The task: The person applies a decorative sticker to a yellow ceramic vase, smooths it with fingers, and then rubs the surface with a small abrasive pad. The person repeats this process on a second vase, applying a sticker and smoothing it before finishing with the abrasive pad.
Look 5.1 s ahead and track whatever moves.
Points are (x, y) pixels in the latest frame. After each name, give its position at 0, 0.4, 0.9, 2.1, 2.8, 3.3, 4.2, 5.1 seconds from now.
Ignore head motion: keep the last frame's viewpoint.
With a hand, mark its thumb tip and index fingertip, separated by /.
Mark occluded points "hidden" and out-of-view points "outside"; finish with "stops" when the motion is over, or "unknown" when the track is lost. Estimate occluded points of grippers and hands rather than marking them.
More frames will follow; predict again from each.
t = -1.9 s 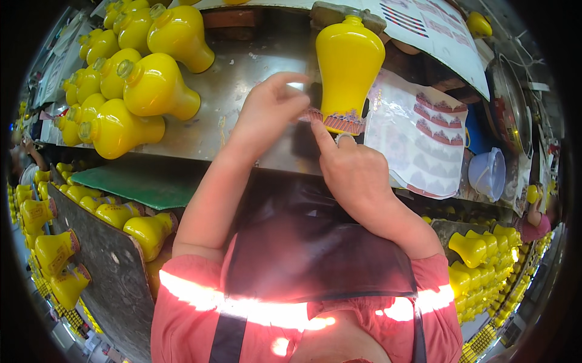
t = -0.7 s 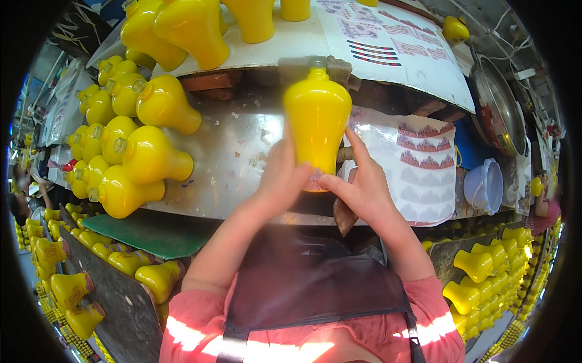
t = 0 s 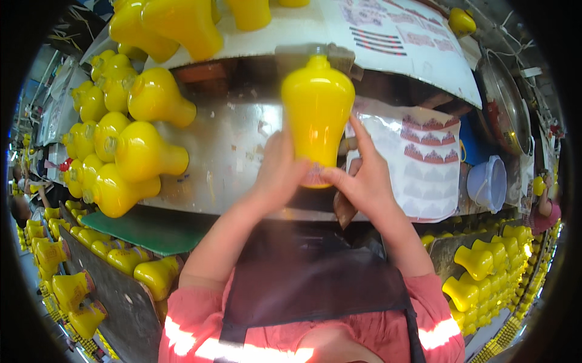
red patterned decal strip: (315, 173) (318, 170) (319, 167) (319, 171) (321, 171) (318, 169) stops
brown scraper pad: (344, 209) (349, 210) (345, 210) (345, 211) (353, 195) (334, 164) (286, 193) (337, 232)
left hand: (309, 156)/(289, 113) (302, 160)/(287, 120) (308, 161)/(293, 119) (308, 168)/(291, 124) (314, 174)/(291, 124) (316, 173)/(293, 121) (276, 167)/(279, 137) (303, 195)/(290, 159)
right hand: (328, 170)/(350, 114) (338, 166)/(347, 130) (330, 164)/(348, 122) (330, 167)/(349, 123) (350, 152)/(350, 128) (339, 167)/(343, 147) (315, 204)/(298, 198) (342, 204)/(352, 152)

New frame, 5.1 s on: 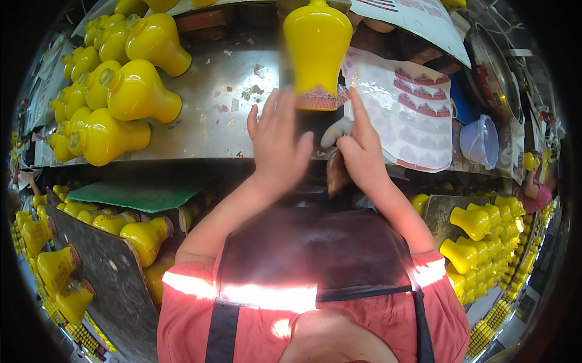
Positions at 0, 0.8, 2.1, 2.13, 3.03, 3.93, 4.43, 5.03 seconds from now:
brown scraper pad: (337, 172) (325, 157) (334, 148) (334, 147) (370, 152) (353, 126) (348, 117) (343, 127)
left hand: (302, 133)/(289, 92) (301, 132)/(297, 91) (311, 123)/(288, 82) (312, 123)/(290, 82) (314, 106)/(302, 76) (315, 95)/(295, 65) (315, 97)/(295, 66) (309, 97)/(294, 68)
right hand: (342, 142)/(349, 93) (314, 119)/(344, 73) (322, 99)/(348, 56) (322, 99)/(348, 57) (350, 107)/(354, 78) (336, 86)/(341, 72) (332, 82)/(339, 69) (327, 80)/(351, 63)

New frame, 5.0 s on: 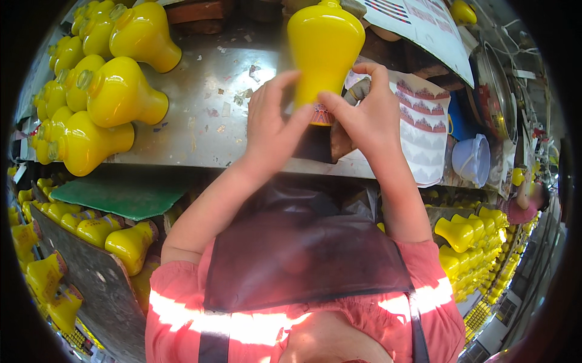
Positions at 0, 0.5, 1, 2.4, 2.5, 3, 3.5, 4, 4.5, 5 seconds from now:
brown scraper pad: (341, 142) (349, 145) (333, 181) (344, 163) (340, 161) (330, 185) (339, 177) (348, 170) (356, 163) (341, 158)
left hand: (308, 108)/(295, 75) (304, 109)/(294, 75) (303, 116)/(287, 71) (311, 113)/(291, 76) (312, 113)/(292, 75) (314, 124)/(315, 75) (319, 116)/(311, 67) (305, 112)/(298, 60) (306, 119)/(297, 64) (300, 100)/(289, 54)
right hand: (329, 92)/(356, 74) (334, 98)/(338, 82) (341, 132)/(343, 100) (343, 108)/(338, 117) (341, 108)/(339, 117) (336, 135)/(334, 100) (334, 147)/(329, 106) (342, 132)/(322, 96) (338, 110)/(332, 94) (324, 103)/(324, 83)

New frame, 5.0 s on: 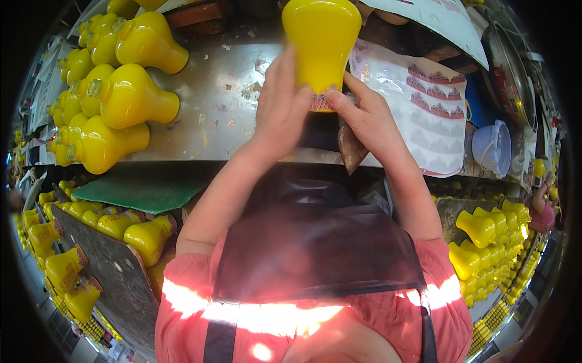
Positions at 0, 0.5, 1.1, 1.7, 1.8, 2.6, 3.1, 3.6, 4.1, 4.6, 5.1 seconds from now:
yellow ceramic vase: (321, 45) (322, 45) (324, 44) (325, 44) (324, 43) (325, 42) (325, 39) (324, 38) (321, 38) (322, 31) (325, 34)
red patterned decal strip: (320, 103) (320, 103) (323, 98) (325, 100) (324, 99) (324, 100) (321, 102) (321, 101) (306, 91) (314, 87) (322, 83)
brown scraper pad: (351, 147) (351, 147) (356, 146) (355, 146) (354, 145) (355, 145) (331, 83) (318, 79) (338, 100) (320, 81) (354, 97)
left hand: (304, 90)/(289, 45) (306, 89)/(289, 45) (310, 96)/(295, 49) (313, 98)/(296, 48) (313, 98)/(296, 48) (315, 99)/(296, 49) (321, 107)/(297, 50) (318, 109)/(294, 55) (315, 101)/(296, 54) (326, 94)/(300, 48) (324, 92)/(306, 47)
right hand: (329, 91)/(329, 71) (327, 92)/(329, 73) (335, 90)/(330, 73) (331, 91)/(331, 77) (331, 91)/(330, 77) (333, 92)/(330, 76) (347, 87)/(348, 65) (336, 89)/(322, 66) (344, 96)/(350, 73) (325, 79)/(327, 57) (353, 89)/(366, 77)

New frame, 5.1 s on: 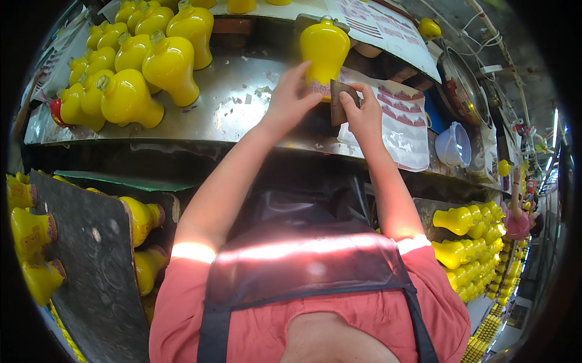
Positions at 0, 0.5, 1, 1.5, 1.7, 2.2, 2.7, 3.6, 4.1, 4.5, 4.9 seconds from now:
red patterned decal strip: (318, 90) (321, 90) (310, 91) (308, 96) (315, 98) stops
brown scraper pad: (341, 102) (339, 108) (340, 100) (317, 81) (345, 103) (344, 108) (337, 135) (337, 132) (346, 123) (323, 70) (317, 86)
left hand: (320, 96)/(308, 64) (317, 92)/(317, 57) (319, 99)/(300, 61) (314, 104)/(307, 63) (314, 108)/(312, 64) (316, 102)/(304, 60) (314, 92)/(299, 62) (312, 83)/(297, 62) (316, 92)/(299, 64) (320, 105)/(303, 64) (318, 109)/(310, 66)
right hand: (341, 94)/(349, 88) (343, 97)/(345, 93) (339, 91)/(343, 80) (325, 85)/(327, 76) (341, 95)/(344, 85) (349, 95)/(343, 91) (321, 95)/(324, 84) (322, 89)/(321, 88) (339, 82)/(328, 86) (330, 82)/(324, 67) (330, 87)/(325, 67)

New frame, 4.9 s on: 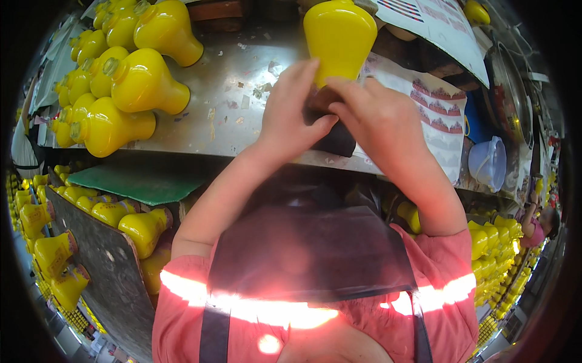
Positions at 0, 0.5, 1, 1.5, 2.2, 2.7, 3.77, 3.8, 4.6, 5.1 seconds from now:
red patterned decal strip: (329, 103) (329, 103) (334, 97) (330, 102) (321, 102) (315, 103) (324, 100) (325, 100) (338, 95) (324, 100)
brown scraper pad: (325, 98) (359, 123) (338, 127) (356, 79) (334, 96) (339, 96) (326, 136) (349, 134) (355, 125) (358, 120)
left hand: (330, 116)/(320, 61) (326, 108)/(319, 51) (327, 106)/(324, 52) (323, 104)/(305, 50) (333, 113)/(324, 52) (321, 109)/(311, 54) (319, 107)/(308, 61) (318, 107)/(308, 61) (289, 81)/(310, 61) (319, 102)/(317, 41)
right hand: (344, 98)/(336, 72) (362, 112)/(369, 98) (349, 118)/(355, 104) (350, 94)/(354, 71) (350, 99)/(349, 79) (351, 99)/(356, 79) (341, 129)/(349, 123) (348, 125)/(354, 116) (315, 136)/(304, 116) (363, 108)/(369, 98)

